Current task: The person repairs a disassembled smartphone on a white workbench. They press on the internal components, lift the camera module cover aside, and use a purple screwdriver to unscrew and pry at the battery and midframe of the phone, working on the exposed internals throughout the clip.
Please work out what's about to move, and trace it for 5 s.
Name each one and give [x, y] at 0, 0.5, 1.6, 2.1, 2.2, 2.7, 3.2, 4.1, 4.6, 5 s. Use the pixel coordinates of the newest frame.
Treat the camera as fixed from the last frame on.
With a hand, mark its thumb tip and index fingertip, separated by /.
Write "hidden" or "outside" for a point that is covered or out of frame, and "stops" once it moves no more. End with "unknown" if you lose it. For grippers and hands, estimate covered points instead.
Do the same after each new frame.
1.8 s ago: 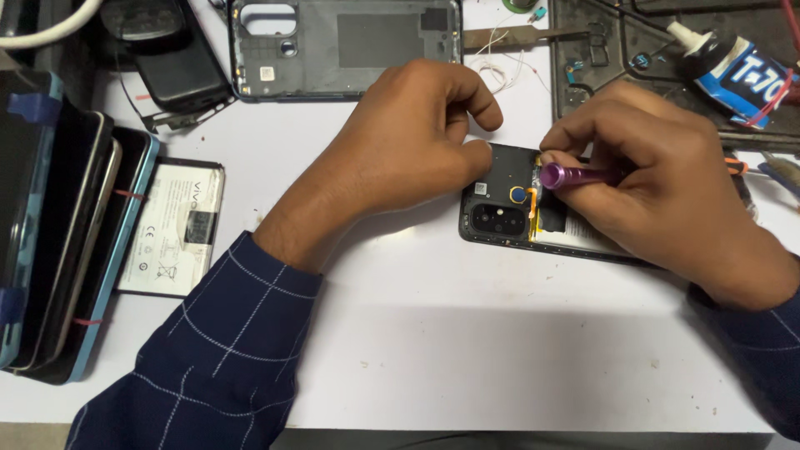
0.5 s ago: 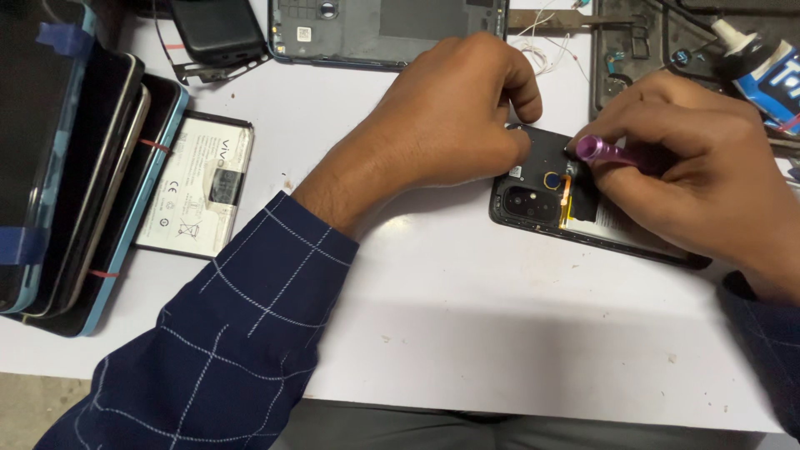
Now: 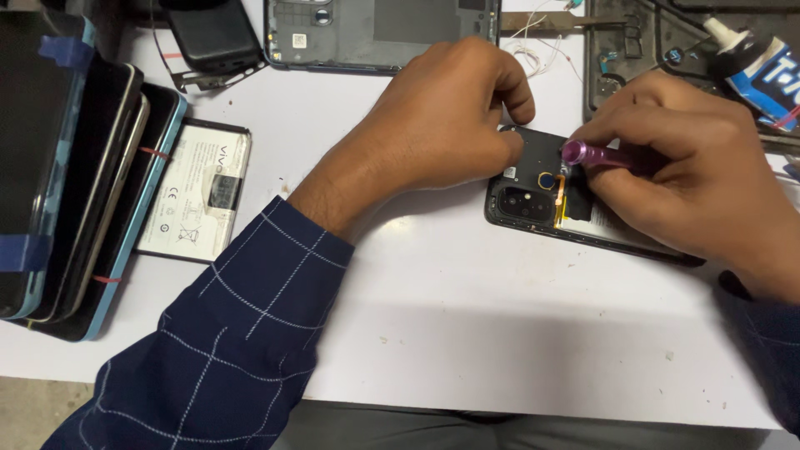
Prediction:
purple screwdriver: [609, 157] [749, 79] [682, 96] [665, 108] [667, 105] [657, 77] [648, 84] [643, 87] [656, 89] [658, 86]
left hand: [494, 143]/[509, 124] [495, 147]/[506, 128] [502, 161]/[502, 134] [593, 151]/[580, 133] [593, 148]/[579, 130] [582, 145]/[578, 126] [591, 143]/[581, 124] [592, 138]/[587, 120] [596, 142]/[585, 127] [601, 141]/[589, 122]
right hand: [601, 166]/[579, 141] [709, 88]/[658, 89] [642, 107]/[615, 108] [585, 128]/[633, 133] [588, 123]/[630, 123] [613, 99]/[632, 90] [619, 105]/[624, 91] [594, 105]/[625, 105] [648, 94]/[632, 72] [620, 106]/[633, 95]

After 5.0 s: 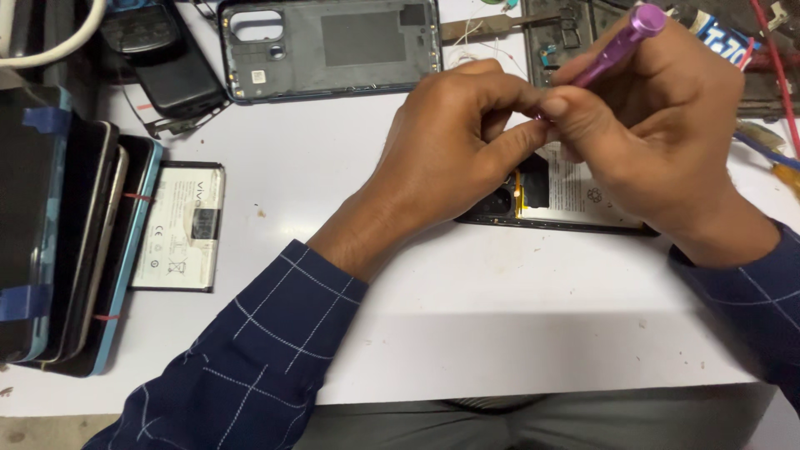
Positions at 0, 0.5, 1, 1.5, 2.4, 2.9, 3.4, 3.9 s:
purple screwdriver: [588, 75] [590, 67] [591, 74] [597, 82] [593, 60] [600, 65] [605, 76] [592, 83]
left hand: [549, 131]/[537, 114] [548, 123]/[540, 109] [553, 125]/[547, 100] [559, 126]/[559, 102] [551, 118]/[557, 100] [435, 34]/[443, 20] outside/[310, 1] [308, 86]/[310, 84]
right hand: [556, 98]/[569, 86] [580, 91]/[591, 52] [608, 64]/[594, 27] [602, 68]/[602, 54] [583, 71]/[595, 65] [554, 68]/[564, 86] [576, 77]/[560, 96] [560, 88]/[551, 107]

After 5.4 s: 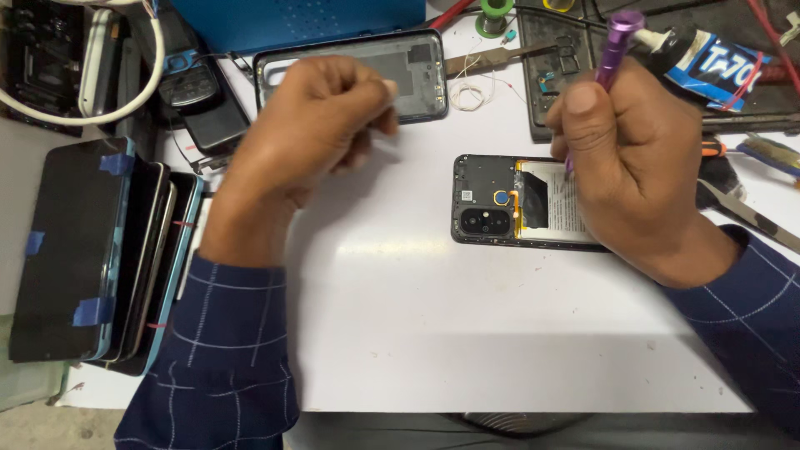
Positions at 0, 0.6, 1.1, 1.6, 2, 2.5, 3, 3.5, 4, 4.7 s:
purple screwdriver: [598, 90] [559, 123] [510, 146] [495, 157] [577, 119] [579, 164] [581, 163] [579, 153] [576, 166] [592, 159]
left hand: [383, 94]/[380, 118] [463, 119]/[457, 93] [471, 129]/[477, 97] [474, 150]/[489, 89] [470, 143]/[481, 101] [463, 153]/[477, 116] [460, 164]/[478, 127] [455, 165]/[476, 129] [447, 173]/[473, 131] [458, 128]/[474, 105]
right hand: [578, 95]/[562, 124] [520, 130]/[528, 125] [504, 156]/[493, 130] [502, 168]/[495, 138] [560, 130]/[554, 138] [563, 182]/[563, 157] [551, 182]/[550, 167] [544, 178]/[546, 163] [547, 188]/[553, 173] [563, 175]/[567, 170]

